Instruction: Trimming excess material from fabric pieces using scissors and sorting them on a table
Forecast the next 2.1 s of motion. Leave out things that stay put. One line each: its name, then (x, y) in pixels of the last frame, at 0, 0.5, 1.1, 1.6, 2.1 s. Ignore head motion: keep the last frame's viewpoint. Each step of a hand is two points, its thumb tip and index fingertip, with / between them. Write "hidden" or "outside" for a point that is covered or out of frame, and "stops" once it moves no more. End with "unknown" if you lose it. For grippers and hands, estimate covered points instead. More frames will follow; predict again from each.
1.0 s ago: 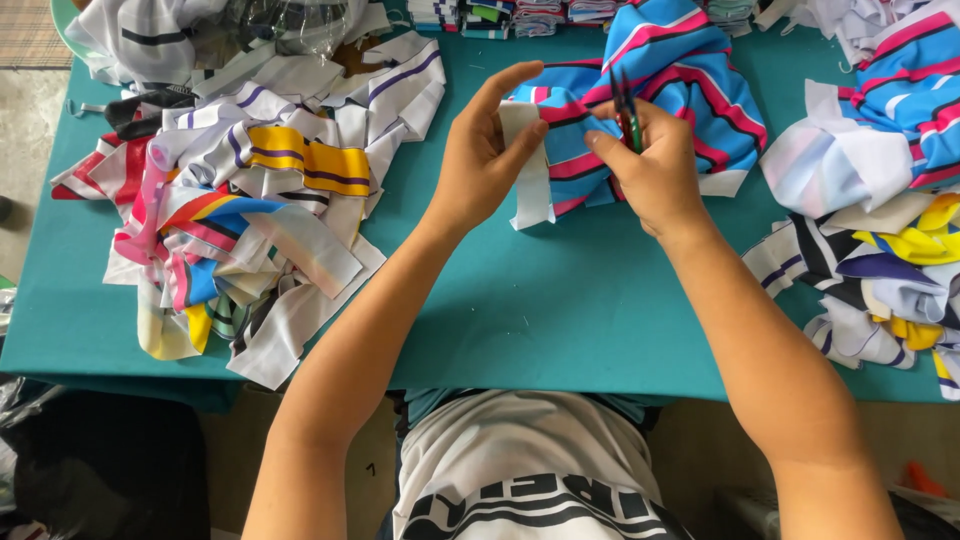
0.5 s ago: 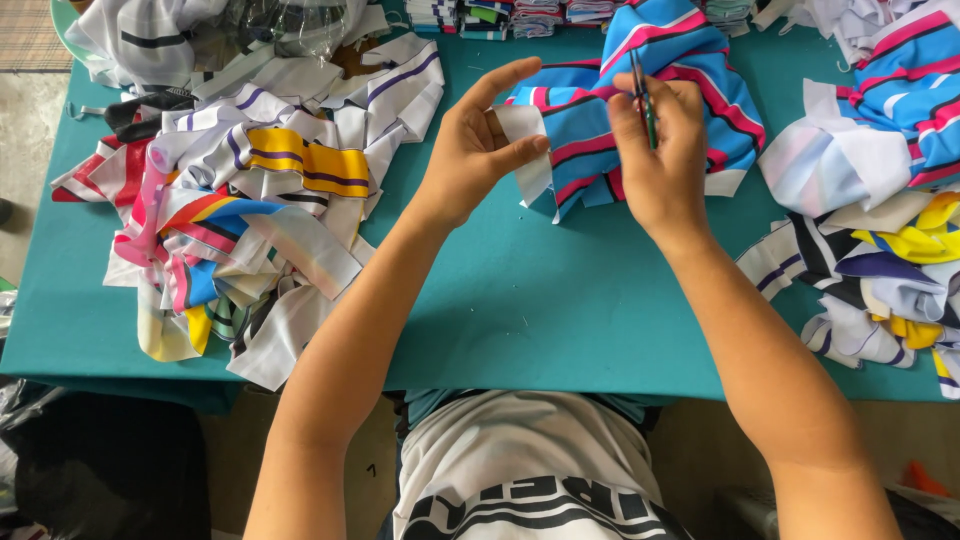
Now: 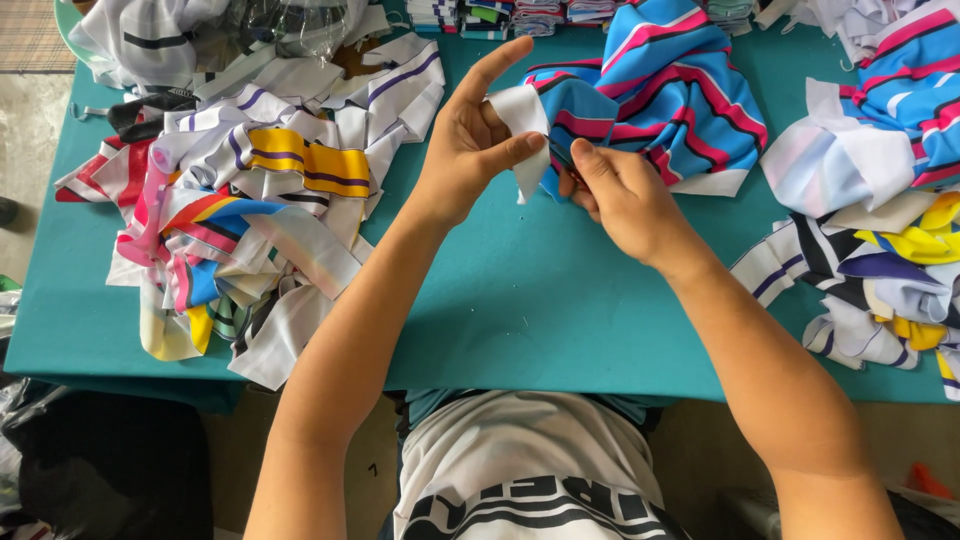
small dark thread-snip scissors: (562, 162) (563, 149) stops
left hand: (546, 140)/(523, 42) (554, 145)/(529, 46) (556, 147)/(527, 44) (564, 153)/(536, 47) (565, 152)/(534, 46)
right hand: (578, 140)/(565, 196) (575, 133)/(570, 184) (575, 134)/(578, 187) (579, 132)/(578, 184) (581, 132)/(587, 183)

